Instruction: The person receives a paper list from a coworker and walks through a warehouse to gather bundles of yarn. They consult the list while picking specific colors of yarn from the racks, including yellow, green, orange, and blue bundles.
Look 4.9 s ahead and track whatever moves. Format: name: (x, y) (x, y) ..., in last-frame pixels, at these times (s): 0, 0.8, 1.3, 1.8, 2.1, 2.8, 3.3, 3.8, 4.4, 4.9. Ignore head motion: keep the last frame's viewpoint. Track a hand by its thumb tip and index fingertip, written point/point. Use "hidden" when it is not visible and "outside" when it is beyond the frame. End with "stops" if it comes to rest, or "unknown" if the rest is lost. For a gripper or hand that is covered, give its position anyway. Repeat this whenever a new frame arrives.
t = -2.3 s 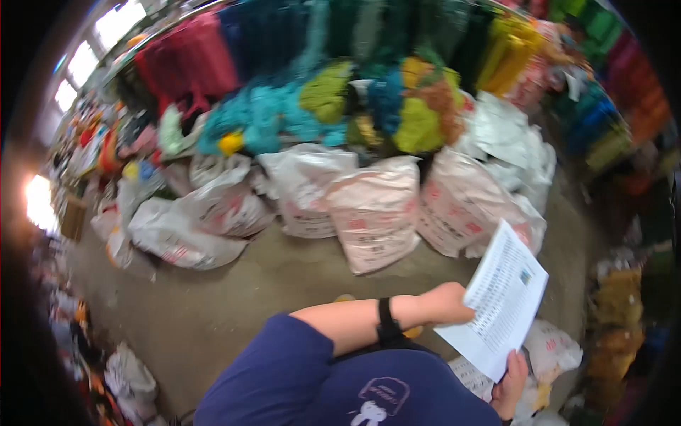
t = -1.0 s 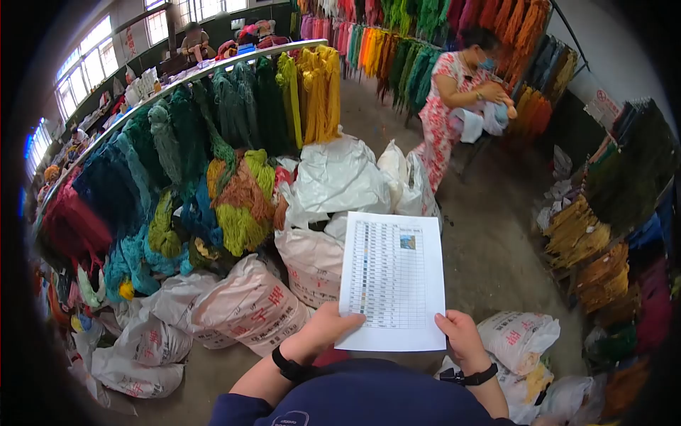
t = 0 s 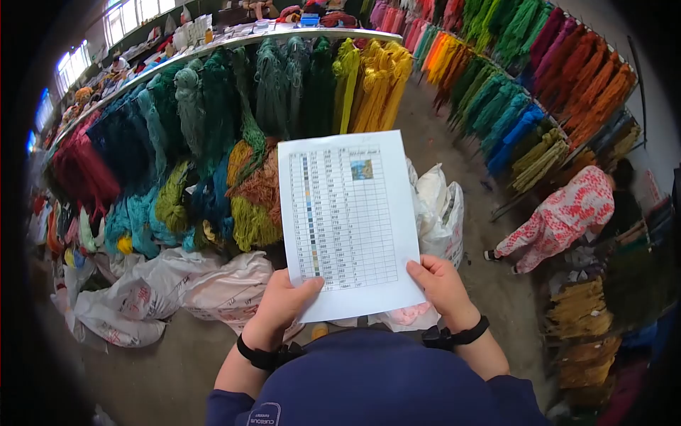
printed paper list: (349, 226) (329, 217) (247, 226) (184, 233) (227, 188) (390, 199) (414, 210) (420, 237) (554, 284) (591, 319)
yellow yarn skein: (373, 88) (373, 88) (373, 88) (379, 90) (426, 107) (406, 302) (285, 292) (294, 318) (427, 334) (510, 338)
left hand: (320, 281)/(326, 271) (311, 270)/(309, 259) unknown
right hand: (409, 265)/(403, 272) (422, 196)/(424, 181) unknown

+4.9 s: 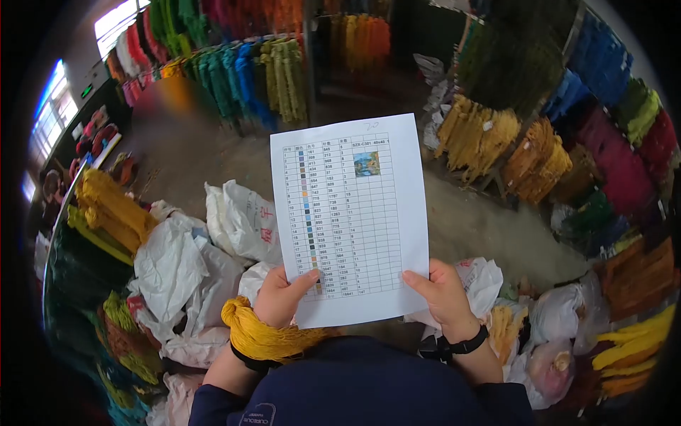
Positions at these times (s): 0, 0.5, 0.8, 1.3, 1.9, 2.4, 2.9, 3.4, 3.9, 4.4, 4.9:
printed paper list: (352, 219) (391, 165) (364, 117) (335, 94) (238, 103) (214, 111) (213, 94) (215, 91) (215, 98) (230, 84) (219, 75)
yellow yarn skein: (264, 333) (299, 246) (288, 185) (291, 160) (245, 163) (248, 150) (242, 129) (237, 131) (233, 143) hidden hidden
olive green yarn skein: (271, 77) (271, 77) (271, 77) (271, 77) (271, 77) (271, 77) (269, 76) (267, 84) (252, 71) (238, 141) (225, 123)
left hand: (316, 275)/(325, 264) (358, 196)/(364, 195) (337, 137)/(344, 137) (322, 114)/(325, 114) (238, 120)/(239, 121) (223, 120)/(222, 123) (222, 102)/(220, 104) (221, 101)/(220, 103) (220, 108)/(221, 112) (233, 94)/(235, 95) (222, 82)/(222, 84)
right hand: (408, 273)/(400, 268) (434, 203)/(426, 203) (401, 140)/(396, 144) (375, 101)/(371, 108) (285, 83)/(286, 82) (257, 62)/(270, 63) (265, 62)/(275, 65) (264, 63)/(268, 69) (250, 47)/(243, 48) (253, 62)/(248, 59) (237, 67)/(235, 71)

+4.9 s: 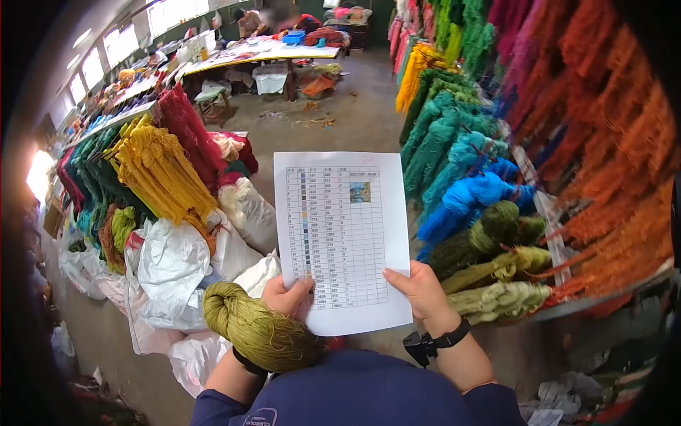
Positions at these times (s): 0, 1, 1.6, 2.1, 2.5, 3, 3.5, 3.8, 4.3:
printed paper list: (343, 242) (311, 74) (334, 48) (345, 41) (367, 42) (386, 38) (385, 34) (373, 31) (370, 29)
olive green yarn skein: (261, 327) (263, 112) (300, 63) (311, 46) (332, 41) (354, 38) (353, 36) (344, 36) (343, 36)
burnt orange yarn skein: hidden (433, 95) (433, 95) (433, 95) (437, 96) (422, 87) (399, 52) (388, 49) (364, 38)
left hand: (310, 282)/(318, 274) (294, 85)/(299, 88) (321, 52)/(323, 55) (329, 41)/(331, 44) (351, 39)/(353, 42) (374, 36)/(376, 39) (372, 34)/(375, 36) (361, 31)/(364, 33) (362, 31)/(364, 34)
right hand: (388, 271)/(381, 265) (334, 81)/(331, 82) (372, 61)/(370, 64) (409, 63)/(414, 67) (424, 71)/(431, 75) (412, 60)/(417, 61) (392, 26)/(396, 25) (381, 25)/(385, 24) (364, 19)/(367, 17)

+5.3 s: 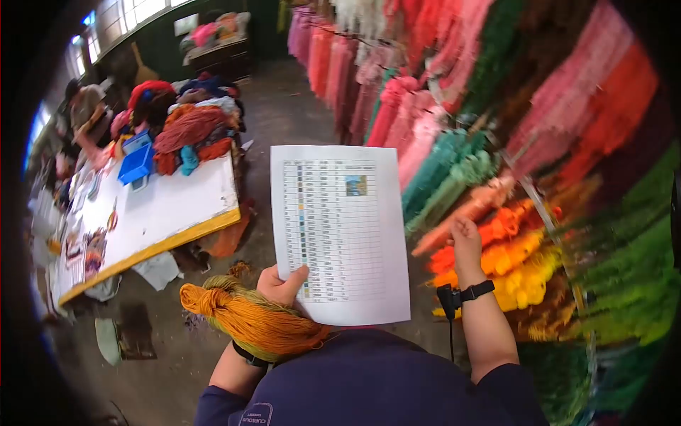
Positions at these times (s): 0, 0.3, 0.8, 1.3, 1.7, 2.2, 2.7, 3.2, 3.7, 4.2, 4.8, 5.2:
printed paper list: (340, 234) (337, 196) (341, 154) (332, 126) (343, 127) (363, 153) (443, 283) outside outside outside hidden hidden
olive green yarn skein: (227, 288) (227, 265) (251, 200) (247, 154) (254, 146) (270, 149) (325, 224) (428, 393) outside outside hidden hidden
burnt orange yarn skein: (253, 319) (252, 295) (270, 228) (260, 177) (248, 157) (262, 161) (312, 239) (405, 394) outside outside hidden hidden
mint green yarn skein: (447, 192) (447, 192) (445, 179) (406, 123) (249, 124) (258, 176) (298, 275) outside outside outside hidden hidden
left hand: (304, 269)/(313, 265) (307, 236)/(315, 236) (318, 182)/(324, 182) (305, 144)/(311, 146) (311, 151)/(317, 155) (325, 167)/(332, 174) (382, 289)/(390, 293) outside outside outside unknown
right hand: (453, 223)/(454, 216) (450, 183)/(466, 180) (449, 168)/(460, 176) (411, 153)/(418, 129) (266, 128)/(269, 100) (387, 179)/(386, 175) (448, 343)/(451, 332) outside outside unknown

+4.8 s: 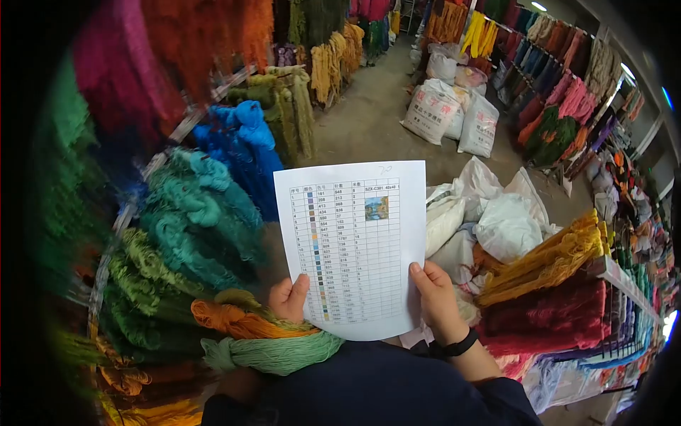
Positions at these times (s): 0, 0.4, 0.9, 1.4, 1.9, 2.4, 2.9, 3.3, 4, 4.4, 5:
printed paper list: (354, 249) (381, 193) (347, 118) (334, 101) (378, 74) (391, 63) (362, 37) (334, 33) (299, 37) (293, 38) (360, 96)
olive green yarn skein: (239, 299) (280, 222) (267, 140) (266, 123) (323, 80) (346, 63) (326, 43) (310, 42) (310, 55) (332, 59) (416, 91)
burnt orange yarn skein: (245, 321) (278, 239) (264, 151) (267, 131) (324, 86) (345, 66) (327, 46) (313, 44) (315, 56) (339, 60) (416, 87)
mint green yarn skein: (271, 353) (304, 272) (279, 170) (283, 144) (338, 96) (356, 74) (336, 50) (325, 47) (327, 55) (348, 58) (403, 81)
left hand: (304, 277)/(316, 277) (340, 210)/(348, 214) (313, 129)/(321, 137) (307, 110)/(315, 117) (356, 77)/(361, 86) (372, 63)/(374, 70) (353, 44)/(355, 48) (331, 40)/(332, 42) (312, 45)/(308, 48) (318, 44)/(312, 50) (380, 91)/(377, 97)
right hand: (414, 266)/(401, 264) (431, 209)/(418, 213) (387, 131)/(380, 136) (369, 103)/(363, 109) (405, 78)/(400, 82) (410, 68)/(408, 70) (379, 39)/(377, 42) (351, 32)/(348, 35) (313, 31)/(310, 34) (304, 34)/(301, 36) (336, 82)/(338, 91)

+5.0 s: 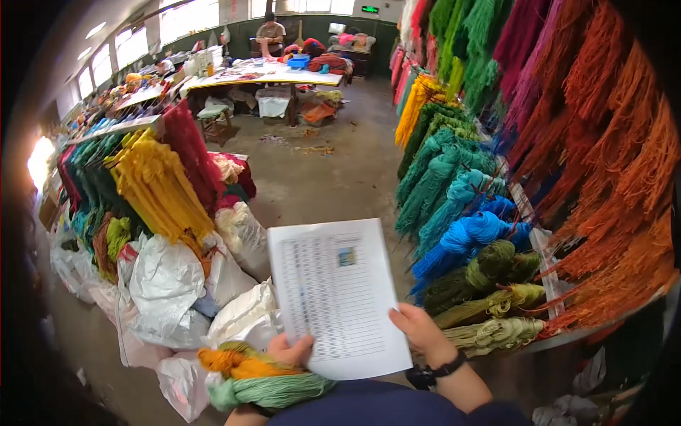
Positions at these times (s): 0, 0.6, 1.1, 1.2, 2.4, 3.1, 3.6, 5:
printed paper list: (337, 298) (283, 160) (283, 99) (284, 97) (345, 54) (360, 47) (357, 45) (369, 37)
olive green yarn skein: (243, 350) (218, 189) hidden hidden (326, 51) (346, 43) (349, 41) (361, 35)
burnt orange yarn skein: (243, 365) (216, 196) hidden hidden (325, 51) (346, 43) (349, 41) (361, 34)
mint green yarn skein: (268, 390) (254, 209) (287, 124) (285, 121) (333, 57) (350, 47) (356, 46) (365, 38)
left hand: (308, 337)/(313, 334) (257, 181)/(261, 182) (275, 108)/(274, 107) (274, 105)/(273, 105) (337, 54)/(337, 56) (356, 47)/(356, 48) (355, 44)/(354, 45) (366, 37)/(366, 38)
right hand: (389, 313)/(379, 312) (356, 195)/(357, 200) (371, 205)/(375, 210) (370, 194)/(373, 199) (389, 100)/(390, 102) (387, 76)/(386, 78) (379, 59)/(379, 61) (385, 32)/(388, 33)

